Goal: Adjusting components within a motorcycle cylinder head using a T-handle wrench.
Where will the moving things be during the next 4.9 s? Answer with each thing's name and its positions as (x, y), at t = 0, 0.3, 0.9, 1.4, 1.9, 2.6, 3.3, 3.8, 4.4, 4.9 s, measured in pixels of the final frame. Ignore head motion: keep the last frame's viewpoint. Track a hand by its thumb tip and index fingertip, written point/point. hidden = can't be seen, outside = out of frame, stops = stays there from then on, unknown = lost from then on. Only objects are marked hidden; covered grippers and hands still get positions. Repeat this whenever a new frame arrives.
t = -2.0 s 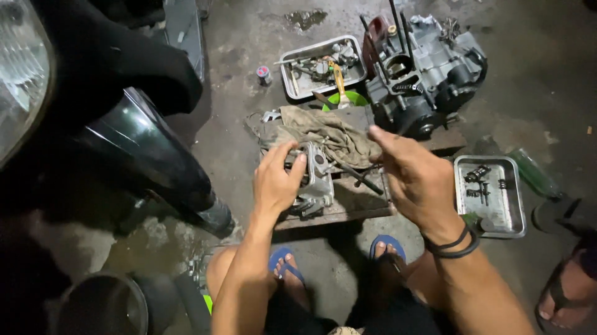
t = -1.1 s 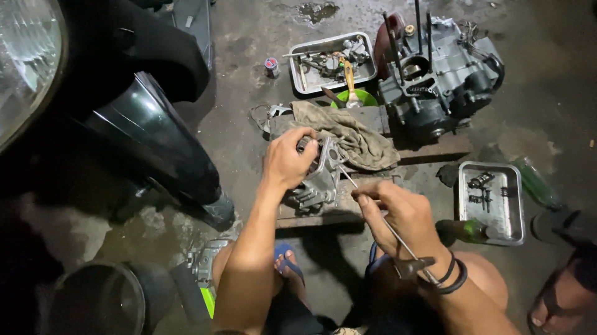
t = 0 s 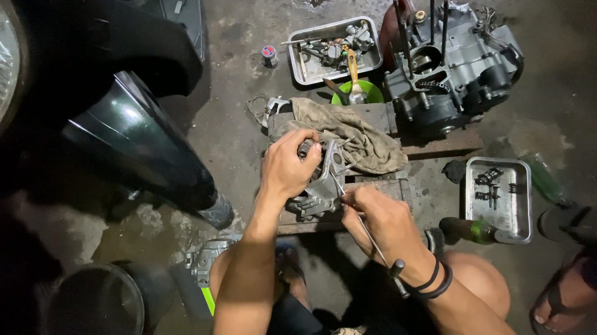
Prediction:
T-handle wrench: (370, 237) (359, 243) (362, 243) (372, 238) (353, 245) (355, 246) (355, 245) (363, 241) stops
right hand: (343, 202)/(346, 207) (344, 213)/(345, 208) (346, 216)/(344, 204) (346, 206)/(350, 210) (339, 218)/(339, 206) (340, 218)/(340, 207) (333, 211)/(338, 212) stops

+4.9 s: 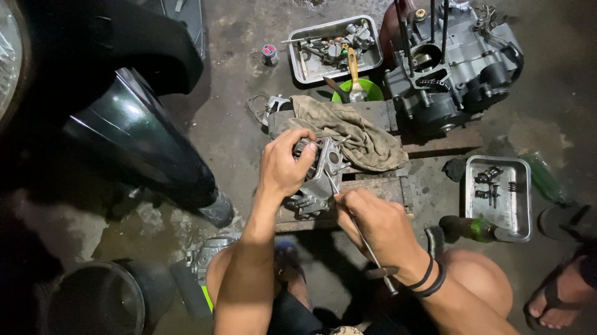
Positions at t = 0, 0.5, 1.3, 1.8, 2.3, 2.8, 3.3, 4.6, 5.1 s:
silver cylinder head: (315, 177) (316, 176) (316, 177) (316, 176) (316, 177) (313, 168) (312, 154) (306, 154) (329, 181)
T-handle wrench: (362, 237) (357, 238) (361, 238) (362, 236) (364, 231) (397, 245) (423, 224) (422, 137) (490, 184)
left hand: (315, 149)/(314, 140) (312, 148)/(312, 136) (315, 149)/(314, 141) (315, 149)/(315, 140) (317, 149)/(316, 140) (306, 142)/(309, 127) (302, 125)/(311, 113) (294, 125)/(304, 118) (340, 175)/(322, 134)
right hand: (337, 205)/(346, 214) (339, 207)/(341, 198) (337, 204)/(344, 211) (340, 203)/(342, 201) (344, 197)/(342, 194) (375, 208)/(376, 194) (401, 189)/(413, 174) (413, 148)/(388, 165) (443, 166)/(408, 165)

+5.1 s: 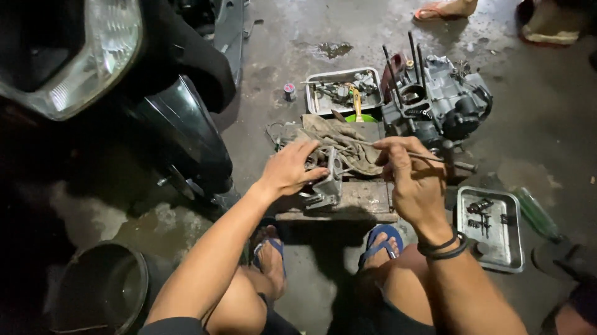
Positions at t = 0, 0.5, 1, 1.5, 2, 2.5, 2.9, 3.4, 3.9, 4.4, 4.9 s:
silver cylinder head: (319, 179) (334, 192) (335, 194) (335, 202) (335, 205) stops
T-handle wrench: (420, 156) (444, 188) (441, 193) (415, 206) (392, 218) (391, 229) (392, 230) (389, 234) (389, 237) (391, 234) (398, 229)
left hand: (328, 171)/(316, 143) (353, 208)/(356, 167) (320, 197)/(311, 153) (332, 215)/(340, 179) (333, 216)/(344, 182) (329, 220)/(344, 186) (330, 219)/(343, 189) (331, 219)/(343, 188) stops
right hand: (389, 143)/(369, 147) (426, 170)/(416, 173) (417, 176)/(422, 169) (385, 195)/(386, 203) (370, 211)/(372, 210) (370, 227)/(366, 219) (367, 223)/(366, 219) (367, 226)/(360, 218) (372, 227)/(361, 209) stops

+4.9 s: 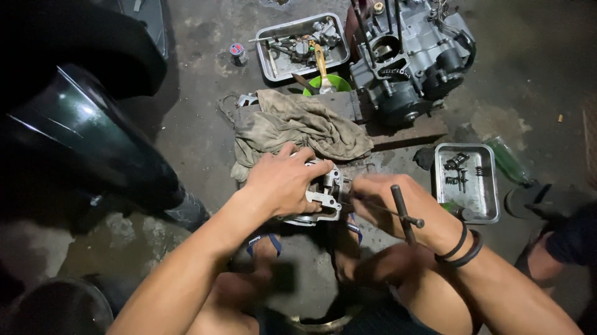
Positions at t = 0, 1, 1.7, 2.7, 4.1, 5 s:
T-handle wrench: (387, 210) (378, 219) (375, 187) (367, 201) (370, 189) (368, 187)
left hand: (316, 206)/(327, 168) (317, 204)/(326, 164) (320, 202)/(330, 161) (322, 202)/(331, 161) (325, 199)/(333, 157) (332, 201)/(334, 156)
right hand: (360, 205)/(348, 195) (359, 206)/(351, 193) (348, 178)/(354, 183) (347, 190)/(347, 186) (345, 180)/(354, 181) (345, 177)/(349, 177)

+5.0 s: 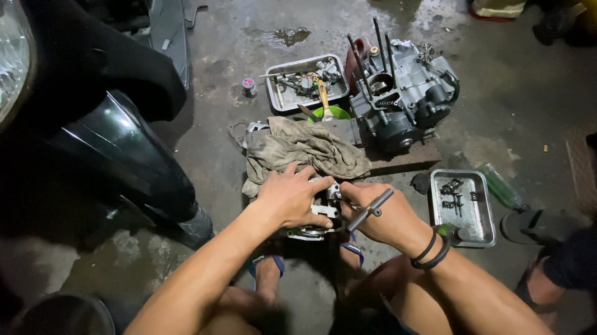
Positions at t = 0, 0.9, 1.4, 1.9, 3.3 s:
T-handle wrench: (363, 208) (375, 206) (373, 210) (370, 220) (374, 225)
right hand: (342, 200)/(345, 200) (357, 206)/(349, 201) (356, 214)/(348, 206) stops

